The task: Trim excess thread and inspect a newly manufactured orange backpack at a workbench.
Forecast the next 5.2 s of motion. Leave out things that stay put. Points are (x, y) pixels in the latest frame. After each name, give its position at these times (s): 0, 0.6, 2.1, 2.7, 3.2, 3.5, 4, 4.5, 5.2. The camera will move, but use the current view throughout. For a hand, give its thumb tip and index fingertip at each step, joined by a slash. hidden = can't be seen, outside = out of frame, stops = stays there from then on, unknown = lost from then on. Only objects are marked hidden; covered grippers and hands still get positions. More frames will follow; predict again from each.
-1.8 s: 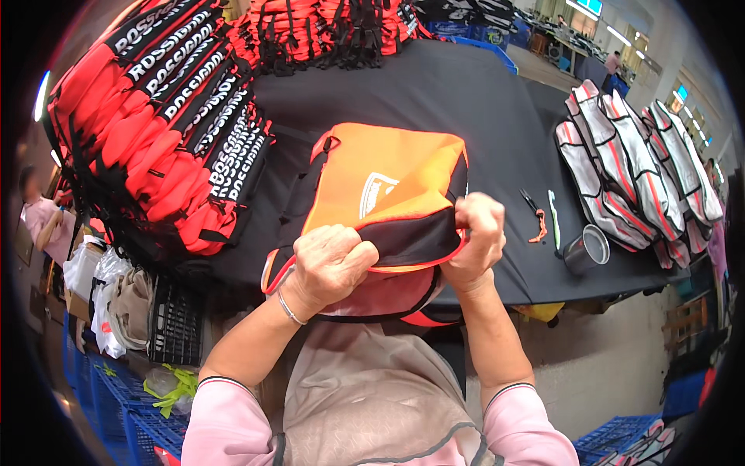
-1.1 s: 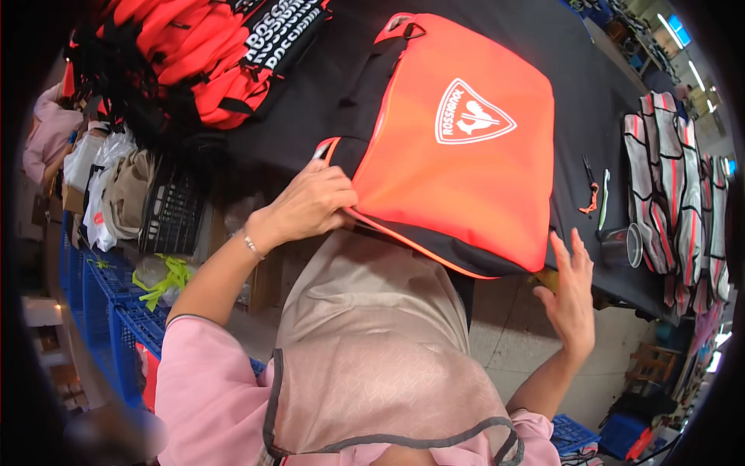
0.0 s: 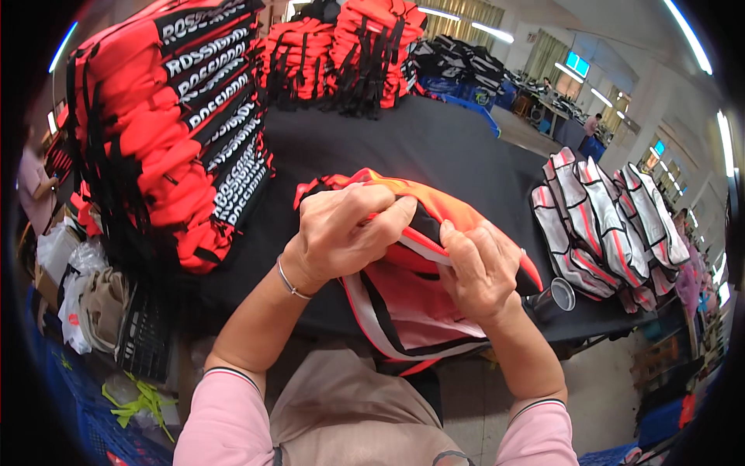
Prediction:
orange backpack: (419, 245) (408, 242) (353, 304) (412, 252) (348, 318) (366, 330) (414, 295) (464, 273) (451, 283)
left hand: (385, 214)/(409, 206) (379, 233)/(379, 253) (317, 397)/(315, 361) (238, 200)/(234, 182) (151, 122)/(161, 114) (415, 244)/(462, 164) (469, 242)/(462, 245) (503, 218)/(481, 240) (496, 247)/(483, 237)
right hand: (448, 232)/(448, 230) (445, 229)/(458, 246) (427, 342)/(425, 334) (540, 225)/(577, 189) (506, 168)/(505, 155) (463, 221)/(469, 201) (481, 239)/(483, 231) (520, 206)/(499, 189) (465, 183)/(461, 181)

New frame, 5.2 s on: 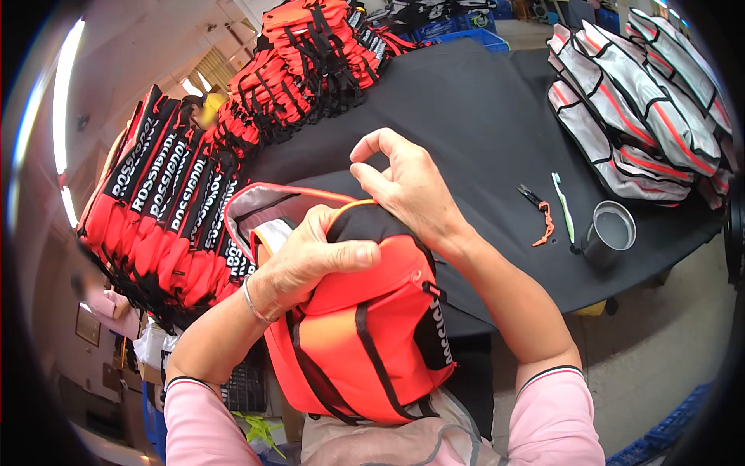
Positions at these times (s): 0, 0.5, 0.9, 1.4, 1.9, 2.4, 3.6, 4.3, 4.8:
orange backpack: (355, 309) (323, 311) (276, 324) (259, 336) (214, 355) (211, 355) (221, 364) (234, 350) (234, 351)
left hand: (378, 257)/(395, 232) (259, 221)/(272, 208) (273, 221)/(284, 214) (261, 231)/(266, 216) (239, 267)/(265, 302) (230, 309)/(262, 302) (212, 308)/(247, 275) (232, 305)/(247, 265) (228, 276)/(245, 285)
right hand: (358, 170)/(360, 167) (420, 174)/(403, 164) (272, 202)/(288, 177) (274, 210)/(267, 206) (190, 282)/(208, 241) (218, 256)/(221, 228) (229, 240)/(235, 228) (252, 210)/(269, 190) (214, 276)/(242, 265)

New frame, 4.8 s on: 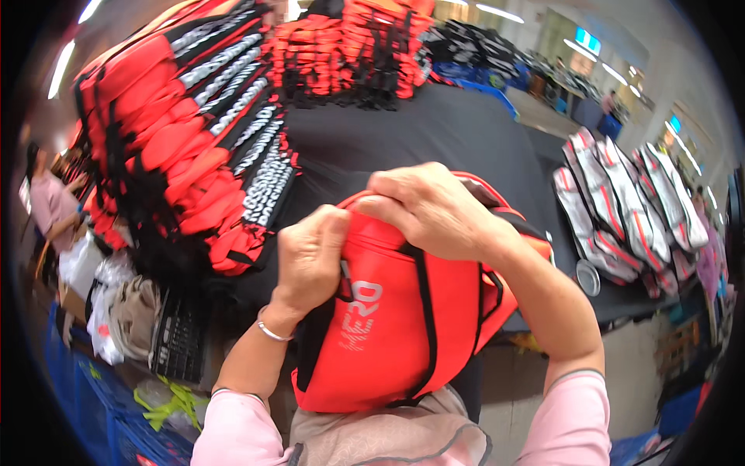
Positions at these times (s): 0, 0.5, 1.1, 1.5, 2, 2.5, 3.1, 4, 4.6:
orange backpack: (407, 297) (389, 276) (398, 272) (411, 278) (419, 276) (422, 298) (414, 304) (404, 306) (406, 311)
black thread snips with orange cord: hidden hidden (529, 241) (529, 241) (529, 241) (529, 241) (517, 247) (472, 247) (474, 250)
left hand: (344, 214)/(347, 231) (217, 215)/(240, 220) (361, 221)/(365, 201) (405, 260)/(412, 215) (442, 145)/(429, 124) (360, 254)/(356, 220) (407, 253)/(405, 216) (438, 271)/(435, 258) (431, 251)/(431, 246)
right hand: (363, 207)/(389, 208) (480, 217)/(477, 214) (469, 201)/(469, 188) (461, 278)/(459, 269) (444, 288)/(448, 265) (449, 290)/(450, 271) (523, 248)/(525, 246) (468, 248)/(472, 246) (469, 249)/(474, 247)

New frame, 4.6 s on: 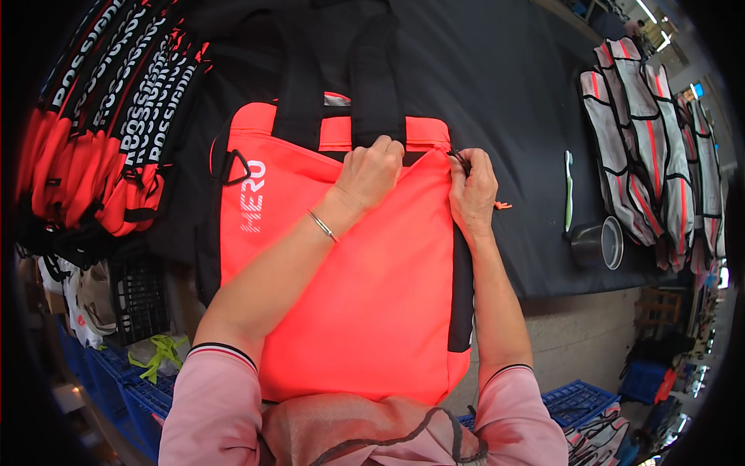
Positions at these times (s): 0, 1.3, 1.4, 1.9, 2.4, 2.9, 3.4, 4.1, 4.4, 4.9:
orange backpack: (347, 256) (347, 256) (345, 257) (342, 249) (342, 243) stops
black thread snips with orange cord: (462, 163) (462, 162) (460, 161) (433, 132) (413, 146) (411, 147) (414, 148) (479, 153) (464, 153) (440, 126)
left hand: (396, 157)/(396, 149) (372, 149)/(368, 142) (377, 157)/(375, 146) (381, 152)/(378, 152) (384, 152)/(382, 150) (384, 152)/(383, 152) (381, 153)/(381, 151) (388, 159)/(387, 154) (383, 152)/(381, 150) (396, 197)/(397, 192)
right hand: (455, 159)/(462, 158) (456, 158)/(462, 158) (454, 159)/(458, 159) (429, 143)/(437, 122) (428, 151)/(431, 138) (426, 148)/(426, 139) (426, 152)/(429, 143) (454, 153)/(464, 138) (450, 152)/(455, 145) (430, 128)/(437, 118)

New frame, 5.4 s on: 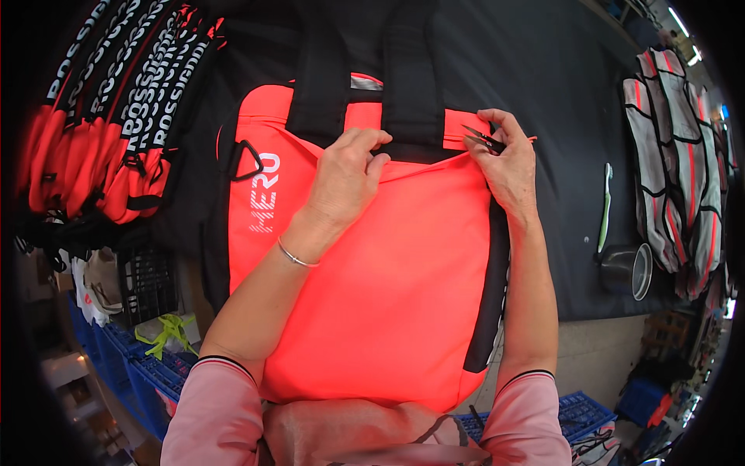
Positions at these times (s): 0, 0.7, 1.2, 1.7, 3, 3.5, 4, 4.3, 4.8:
black thread snips with orange cord: (487, 141) (482, 142) (400, 141) (403, 143) (522, 145) (503, 140) (502, 142) (468, 140) (447, 147)
left hand: (383, 157)/(384, 137) (379, 152)/(369, 146) (370, 145)/(362, 147) (373, 147)/(367, 150) (443, 239)/(444, 221) (435, 205)/(439, 174) (414, 147)/(410, 143) (436, 221)/(433, 175) (439, 222)/(434, 178)
right hand: (471, 142)/(482, 121) (470, 145)/(481, 121) (406, 146)/(421, 133) (411, 144)/(424, 134) (497, 125)/(504, 133) (464, 144)/(501, 130) (465, 146)/(500, 129) (456, 155)/(475, 101) (459, 150)/(469, 140)

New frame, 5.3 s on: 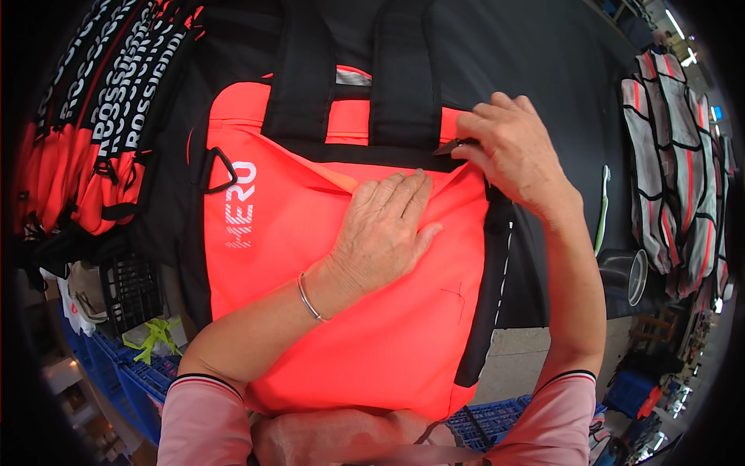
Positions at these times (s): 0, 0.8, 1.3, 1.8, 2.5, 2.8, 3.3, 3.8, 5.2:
black thread snips with orange cord: (453, 146) (428, 114) (425, 114) (376, 131) (371, 140) (422, 105) (421, 88) (378, 119) (376, 121)
left hand: (432, 227)/(428, 179) (327, 161)/(322, 151) (356, 135)/(349, 129) (324, 132)/(323, 131) (327, 134)/(324, 132) (332, 140)/(322, 123) (359, 116)/(322, 84) (338, 77)/(310, 91) (352, 89)/(319, 102)
right hand: (460, 144)/(470, 136) (420, 113)/(424, 111) (418, 116)/(420, 110) (369, 142)/(393, 121) (366, 149)/(386, 137) (397, 105)/(421, 100) (415, 92)/(424, 88) (370, 131)/(398, 121) (377, 128)/(402, 124)

